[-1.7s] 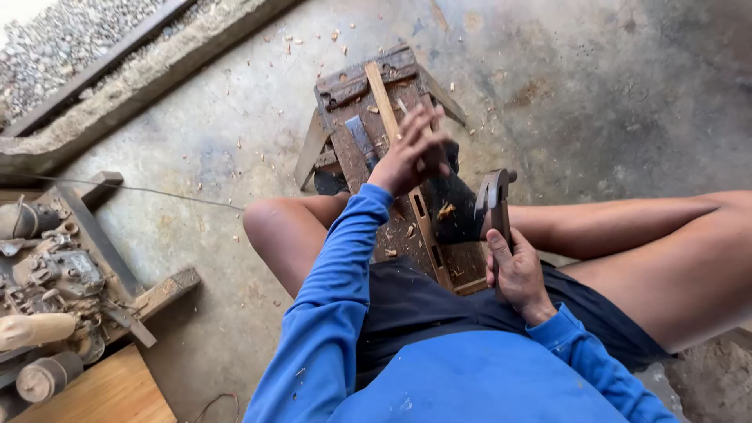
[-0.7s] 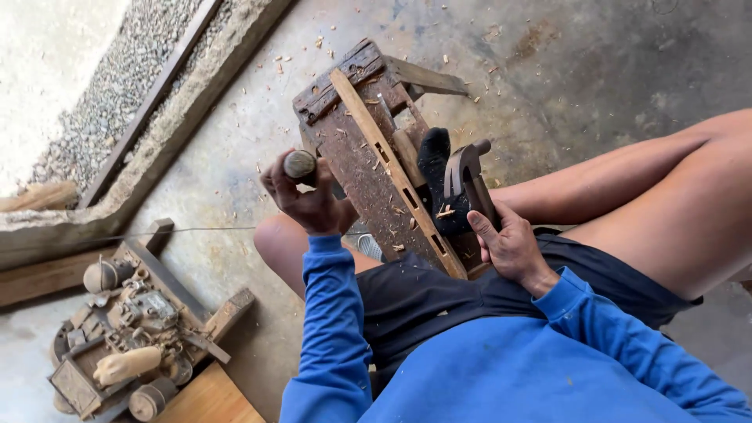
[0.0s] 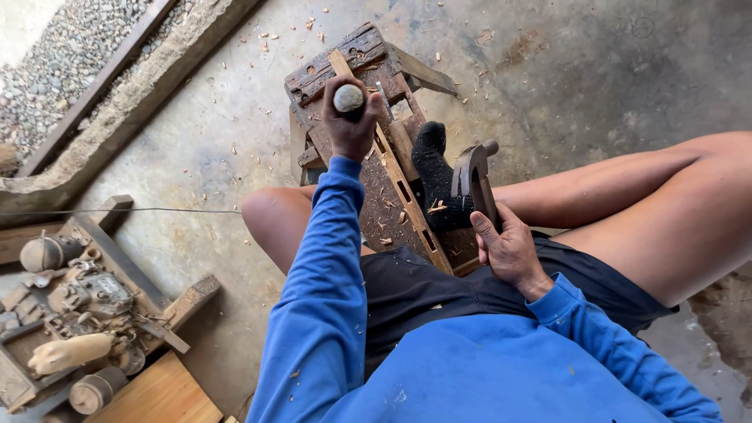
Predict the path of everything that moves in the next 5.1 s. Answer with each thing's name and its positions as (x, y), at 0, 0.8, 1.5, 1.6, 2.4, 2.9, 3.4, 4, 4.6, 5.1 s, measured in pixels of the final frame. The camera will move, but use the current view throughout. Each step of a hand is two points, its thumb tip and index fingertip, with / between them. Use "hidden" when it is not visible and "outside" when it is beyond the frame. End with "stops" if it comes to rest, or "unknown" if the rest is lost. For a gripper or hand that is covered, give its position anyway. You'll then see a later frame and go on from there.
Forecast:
claw hammer: (481, 197) (374, 128) (419, 138) (420, 119) (427, 130) (375, 132) (499, 192) (471, 197) (392, 138) (393, 144)
wide chisel with black handle: (349, 102) (355, 114) (360, 123) (356, 127) (373, 136) (352, 131) (329, 126) (339, 132) (363, 119) (333, 109)
left hand: (376, 93)/(355, 85) (385, 111)/(376, 106) (384, 111)/(371, 106) (388, 120)/(378, 113) (397, 127)/(386, 117) (378, 100)/(365, 95) (315, 102)/(291, 84) (367, 113)/(347, 111) (393, 106)/(372, 102) (362, 99)/(346, 91)
right hand: (474, 217)/(472, 222) (383, 161)/(409, 143) (417, 183)/(433, 170) (419, 171)/(438, 155) (425, 172)/(437, 163) (386, 163)/(413, 127) (483, 211)/(485, 222) (462, 222)/(464, 232) (397, 167)/(419, 150) (398, 180)/(425, 168)

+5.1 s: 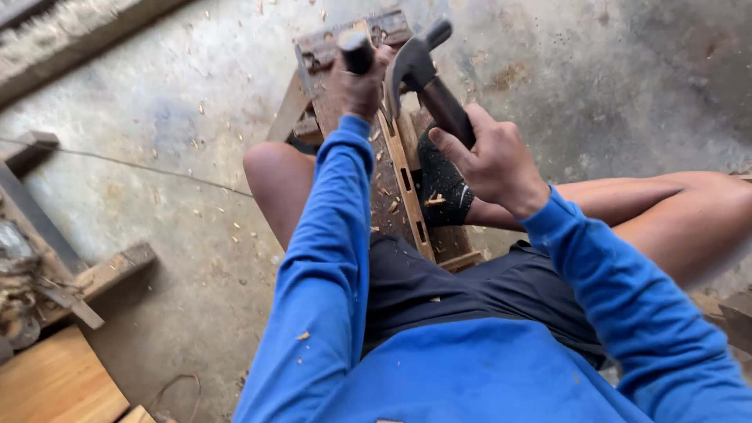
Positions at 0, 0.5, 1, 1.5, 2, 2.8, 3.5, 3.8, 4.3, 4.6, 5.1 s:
claw hammer: (436, 96) (460, 86) (420, 105) (442, 97) (428, 103) (480, 87) (474, 113) (459, 104) (467, 126) (478, 113) (446, 102)
wide chisel with black handle: (357, 56) (380, 87) (409, 84) (359, 72) (366, 69) (378, 64) (384, 80) (386, 87) (393, 85) stops
left hand: (388, 55)/(373, 42) (408, 83)/(395, 71) (430, 94)/(424, 87) (388, 63)/(378, 60) (422, 83)/(414, 71) (411, 61)/(399, 58) (413, 73)/(394, 64) (412, 83)/(399, 71) (412, 101)/(403, 88) (423, 109)/(414, 92) (426, 88)/(409, 74)
right hand: (435, 133)/(458, 130) (454, 134)/(476, 124) (430, 142)/(459, 125) (439, 136)/(469, 128) (430, 136)/(456, 118) (464, 132)/(486, 128) (458, 150)/(484, 124) (454, 146)/(475, 129) (465, 157)/(497, 131) (471, 136)/(508, 93) (451, 134)/(478, 118)

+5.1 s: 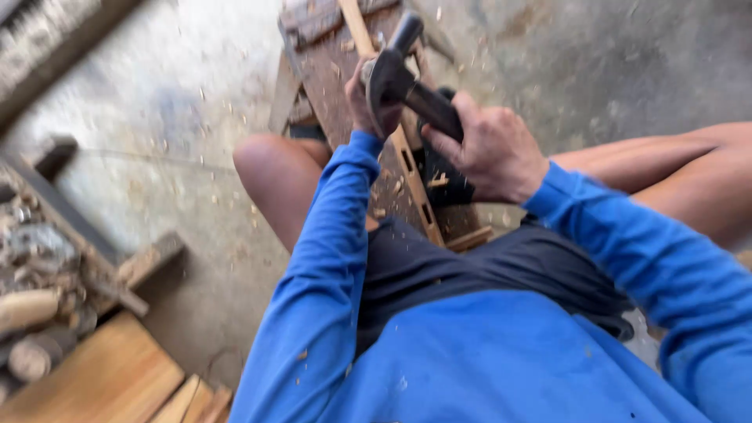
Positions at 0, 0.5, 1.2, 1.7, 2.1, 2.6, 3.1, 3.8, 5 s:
claw hammer: (418, 98) (452, 88) (454, 86) (441, 104) (418, 86) (424, 90) (507, 139) (501, 132) (498, 132)
wide chisel with black handle: (371, 75) (367, 85) (329, 73) (353, 80) (362, 75) (373, 70) (329, 61) (334, 97) (334, 97)
chisel with wooden handle: (381, 127) (381, 127) (381, 127) (381, 127) (381, 127) (381, 127) (381, 127) (396, 74) (422, 169)
left hand: (403, 78)/(384, 66) (389, 72)/(376, 69) (349, 54)/(337, 56) (380, 69)/(367, 64) (389, 74)/(372, 55) (397, 76)/(379, 59) (348, 47)/(315, 27) (419, 123)/(421, 99) (438, 164)/(428, 156)
right hand: (427, 131)/(455, 109) (453, 137)/(472, 126) (449, 141)/(463, 132) (434, 154)/(456, 132) (415, 131)/(445, 105) (408, 133)/(440, 106) (496, 169)/(502, 178) (493, 159)/(493, 165) (491, 157)/(489, 169)

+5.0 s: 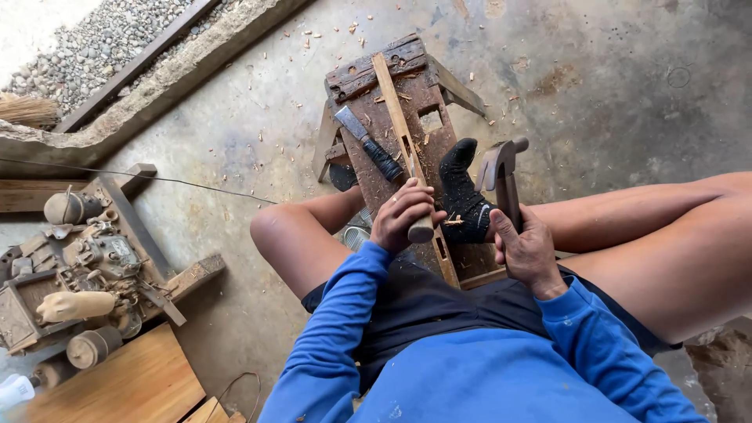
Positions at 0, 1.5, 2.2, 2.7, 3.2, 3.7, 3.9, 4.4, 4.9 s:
claw hammer: (505, 190) (450, 264) (464, 243) (455, 239) (465, 288) (476, 226) (488, 233) (495, 226) (479, 194)
chisel with wooden handle: (419, 221) (412, 206) (387, 138) (419, 206) (424, 209) (392, 154) (367, 113) (365, 124) (373, 126)
left hand: (443, 215)/(433, 207) (435, 204)/(431, 199) (420, 133)/(410, 131) (443, 211)/(441, 199) (447, 205)/(442, 201) (424, 144)/(414, 141) (409, 110)/(397, 112) (407, 110)/(395, 114) (412, 113)/(400, 116)
right hand: (496, 213)/(496, 223) (460, 273)/(467, 256) (459, 260)/(474, 250) (465, 254)/(478, 238) (463, 280)/(479, 269) (464, 239)/(476, 231) (472, 245)/(478, 239) (475, 242)/(481, 239) (458, 213)/(464, 203)

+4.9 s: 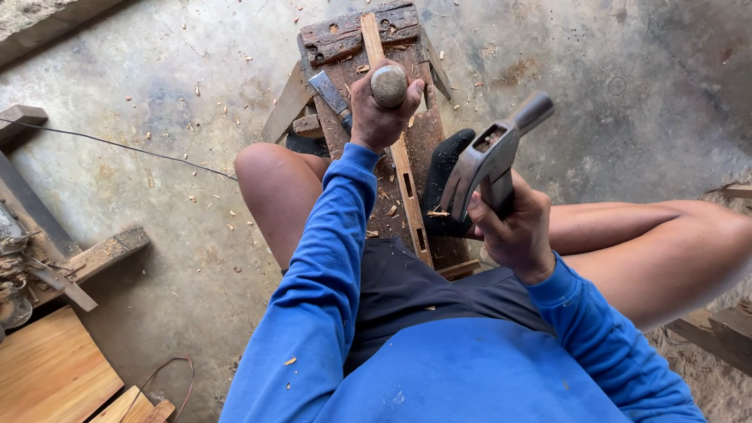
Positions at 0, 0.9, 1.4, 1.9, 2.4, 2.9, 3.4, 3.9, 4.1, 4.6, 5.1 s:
claw hammer: (495, 176) (537, 211) (506, 168) (556, 198) (522, 181) outside outside outside outside outside (457, 23)
chisel with wooden handle: (389, 90) (397, 101) (384, 93) (366, 42) (406, 49) (408, 38) (408, 33) (407, 32) (401, 52) (405, 54) (440, 153)
left hand: (421, 82)/(406, 83) (424, 90)/(410, 85) (410, 82)/(403, 84) (388, 17)/(386, 31) (439, 58)/(412, 25) (435, 33)/(423, 18) (428, 24)/(413, 4) (425, 29)/(417, 26) (422, 41)/(417, 45) (422, 51)/(415, 53) (452, 165)/(455, 139)
right hand: (472, 195)/(475, 184) (476, 215)/(493, 178) (492, 190)/(489, 193) (553, 203)/(526, 214) (517, 193)/(504, 207) outside outside (505, 18)/(502, 10) outside/(476, 5) outside (448, 46)/(477, 64)

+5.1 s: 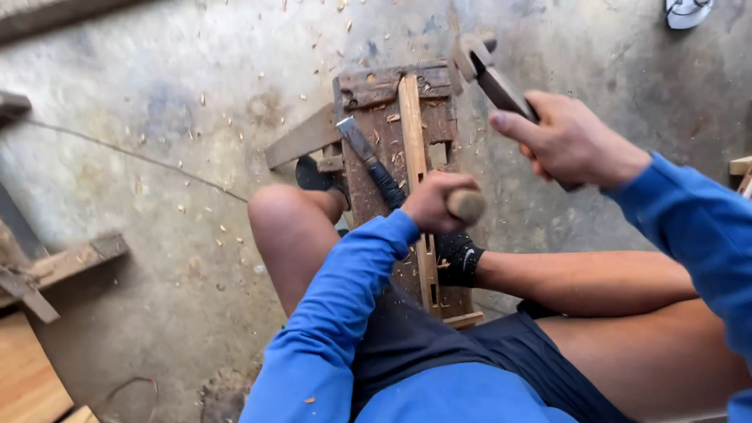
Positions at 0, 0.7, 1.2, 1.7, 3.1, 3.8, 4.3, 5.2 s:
claw hammer: (505, 98) (526, 242) (531, 185) (473, 189) (509, 265) (498, 269) (500, 275) (504, 265)
wide chisel with black handle: (371, 162) (371, 162) (371, 162) (371, 162) (371, 162) (371, 162) (371, 162) (382, 141)
chisel with wooden handle: (459, 204) (417, 159) (422, 151) (414, 143) (370, 190) (389, 141) (445, 128) (427, 127)
left hand: (470, 217)/(477, 194) (448, 162)/(439, 152) (448, 151)/(438, 141) (441, 167)/(436, 142) (415, 169)/(400, 176) (411, 145)/(377, 120) (465, 137)/(452, 101) (371, 161)/(386, 149)
right hand: (495, 117)/(517, 135) (519, 264)/(513, 272) (506, 226)/(508, 208) (484, 227)/(500, 211) (498, 282)/(485, 281) (486, 287)/(478, 289) (488, 298)/(477, 288) (495, 283)/(482, 289)

